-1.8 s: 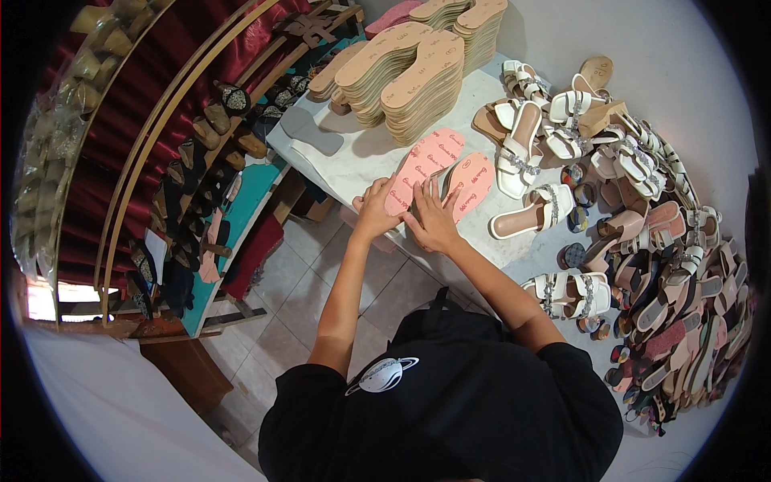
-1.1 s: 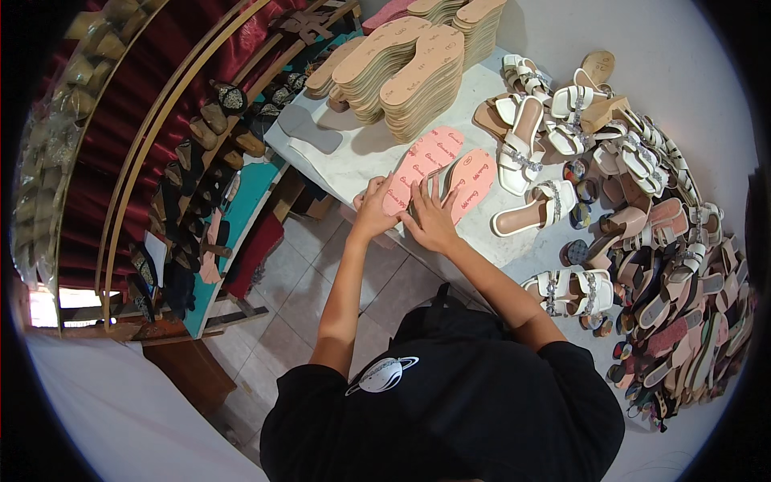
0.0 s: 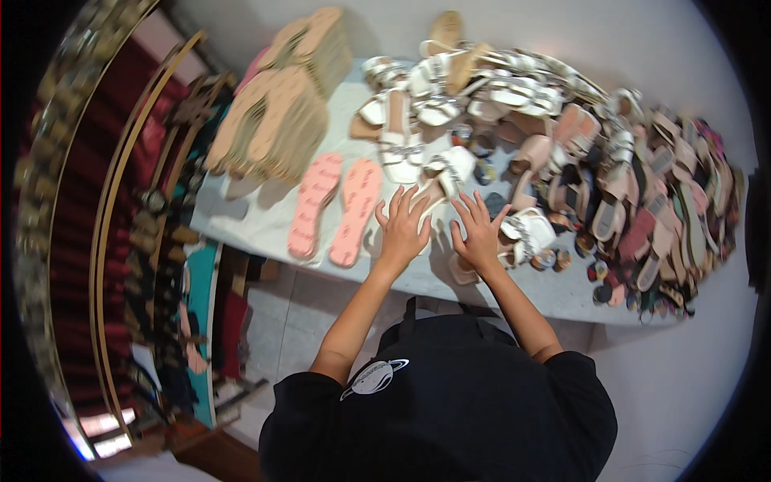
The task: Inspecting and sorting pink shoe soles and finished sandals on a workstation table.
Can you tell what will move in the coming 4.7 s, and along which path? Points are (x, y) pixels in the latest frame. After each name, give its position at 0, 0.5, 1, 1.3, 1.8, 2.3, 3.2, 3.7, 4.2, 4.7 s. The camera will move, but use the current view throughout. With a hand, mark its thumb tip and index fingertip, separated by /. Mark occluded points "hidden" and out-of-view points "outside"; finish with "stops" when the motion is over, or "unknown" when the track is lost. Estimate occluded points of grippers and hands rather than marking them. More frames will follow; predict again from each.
pink printed shoe sole: hidden hidden (659, 188) (659, 188) (659, 185) (674, 178) (700, 204) (658, 214) stops
left hand: (427, 219)/(427, 198) (586, 226)/(596, 210) (642, 197)/(650, 183) (649, 188)/(653, 173) (651, 197)/(653, 173) (655, 194)/(655, 173) (667, 202)/(675, 169) (635, 195)/(644, 186) (633, 227)/(627, 221) (627, 212)/(624, 219)
right hand: (455, 225)/(454, 201) (593, 236)/(600, 220) (654, 210)/(656, 200) (658, 189)/(660, 186) (652, 183)/(655, 188) (672, 172)/(672, 176) (711, 211)/(707, 219) (622, 255)/(626, 257) (658, 196)/(661, 178) (623, 270)/(619, 246)

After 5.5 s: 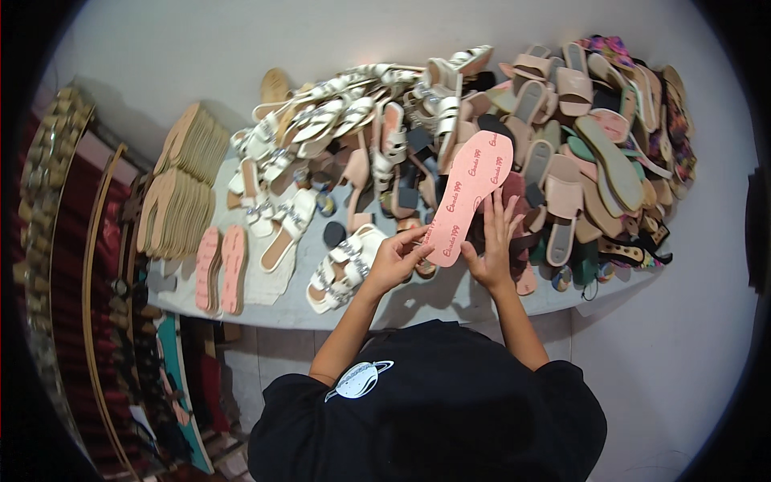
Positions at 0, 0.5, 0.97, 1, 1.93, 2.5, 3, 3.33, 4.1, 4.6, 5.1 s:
pink printed shoe sole: (465, 198) (313, 232) (228, 274) (225, 275) (205, 267) (209, 267) (211, 268) (203, 264) stops
left hand: (430, 249)/(431, 229) (305, 287)/(302, 266) (232, 311)/(232, 303) (228, 312)/(229, 304) (228, 304)/(201, 290) (227, 300)/(205, 290) (226, 300)/(205, 292) (225, 287)/(203, 274) (385, 210)/(386, 188) (488, 155)/(493, 136) (500, 113)/(502, 108)
right hand: (458, 243)/(491, 196) (323, 285)/(332, 239) (246, 312)/(241, 272) (243, 312)/(237, 273) (218, 299)/(213, 264) (220, 298)/(218, 267) unknown

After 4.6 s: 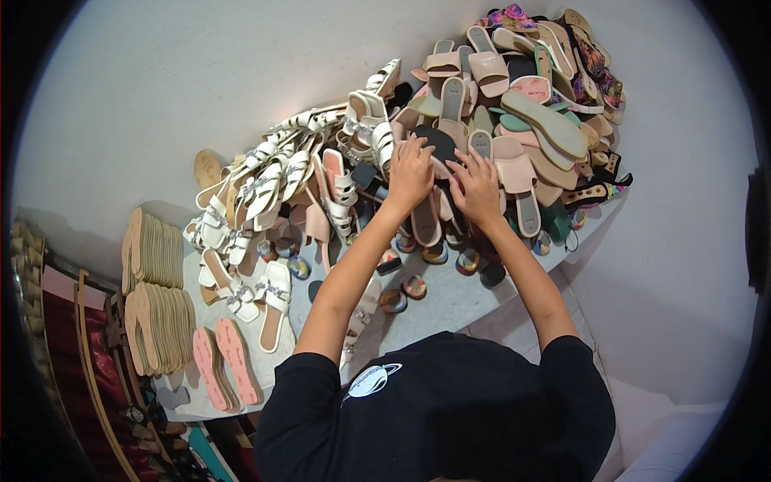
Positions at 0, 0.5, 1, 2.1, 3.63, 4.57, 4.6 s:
pink printed shoe sole: hidden hidden (434, 70) (417, 210) (337, 272) (222, 377) (221, 375)
left hand: (432, 165)/(431, 146) (426, 119)/(428, 114) (414, 62)/(417, 59) (399, 257)/(396, 249) (316, 329)/(321, 318) (231, 414)/(232, 405) (229, 414)/(230, 404)
right hand: (453, 182)/(451, 164) (454, 174)/(453, 159) (458, 176)/(456, 162) (432, 184)/(438, 153) (366, 293)/(352, 267) (250, 375)/(225, 366) (248, 375)/(223, 366)

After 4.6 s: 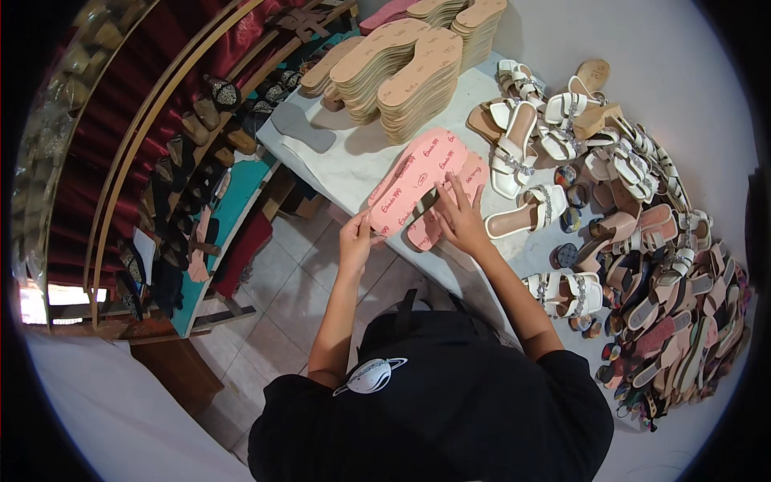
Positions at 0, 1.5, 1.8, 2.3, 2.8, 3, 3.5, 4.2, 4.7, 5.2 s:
pink printed shoe sole: (416, 183) (406, 167) stops
left hand: (366, 215)/(375, 208) (400, 214)/(370, 186) stops
right hand: (439, 215)/(436, 184) (440, 168)/(443, 131) (441, 166)/(441, 131) (441, 165)/(437, 133) (442, 165)/(438, 134) (442, 165)/(439, 134) (443, 167)/(442, 140) stops

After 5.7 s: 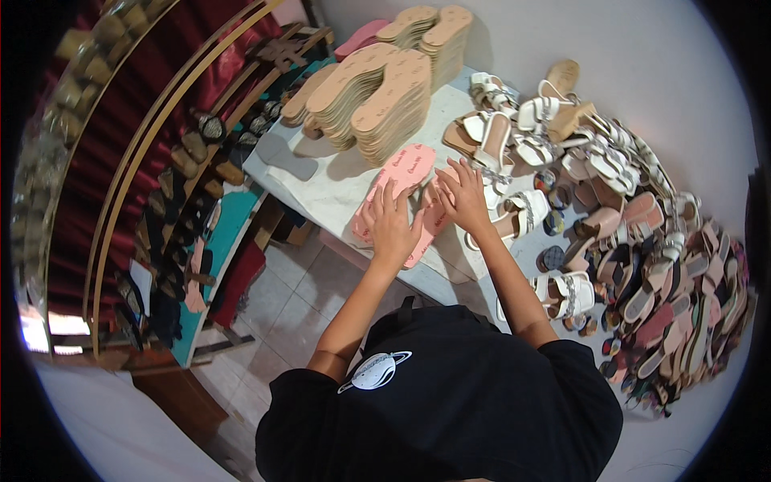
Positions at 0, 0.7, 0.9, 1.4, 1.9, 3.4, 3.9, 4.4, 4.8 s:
pink printed shoe sole: hidden hidden hidden (698, 243) (679, 232) (699, 252) (638, 288) (640, 290) (637, 305)
left hand: (420, 212)/(404, 190) (612, 265)/(623, 244) (654, 283)/(667, 268) (685, 264)/(694, 252) (677, 233)/(678, 223) (685, 256)/(678, 249) (620, 299)/(614, 297) (612, 296)/(611, 293) (611, 311)/(611, 306)
right hand: (438, 194)/(438, 171) (617, 270)/(630, 255) (658, 287)/(671, 275) (687, 276)/(695, 266) (689, 257)/(696, 248) (693, 276)/(707, 265) (649, 275)/(659, 256) (601, 332)/(610, 306) (623, 337)/(639, 322)

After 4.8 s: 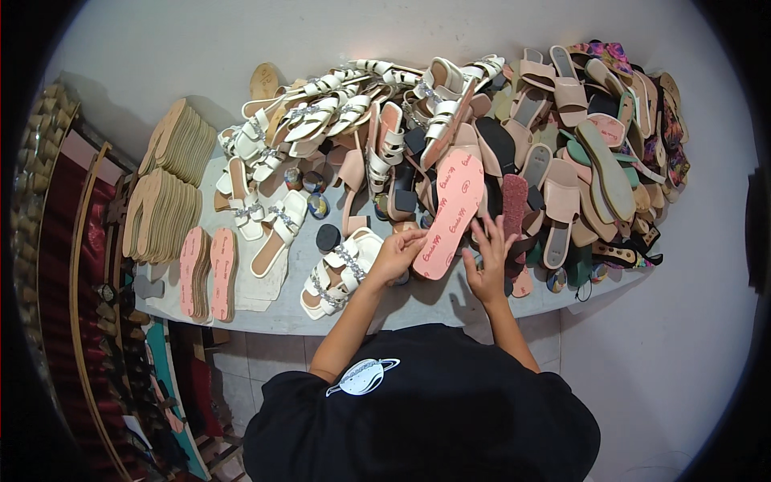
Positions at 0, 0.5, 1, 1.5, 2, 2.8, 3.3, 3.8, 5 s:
pink printed shoe sole: (452, 212) (346, 246) (230, 279) (214, 273) (222, 269) stops
left hand: (424, 240)/(430, 233) (332, 282)/(336, 269) (252, 319)/(237, 300) (243, 316)/(214, 293) (244, 309)/(219, 287) (247, 309)/(225, 288) (268, 271)/(260, 251) (404, 225)/(409, 199) (496, 116)/(494, 113)
right hand: (458, 256)/(466, 228) (363, 277)/(369, 241) (258, 300)/(248, 275) (241, 299)/(230, 273) (245, 293)/(240, 265) (246, 295)/(241, 267) (287, 263)/(276, 248) (425, 228)/(424, 209) (528, 128)/(527, 118)

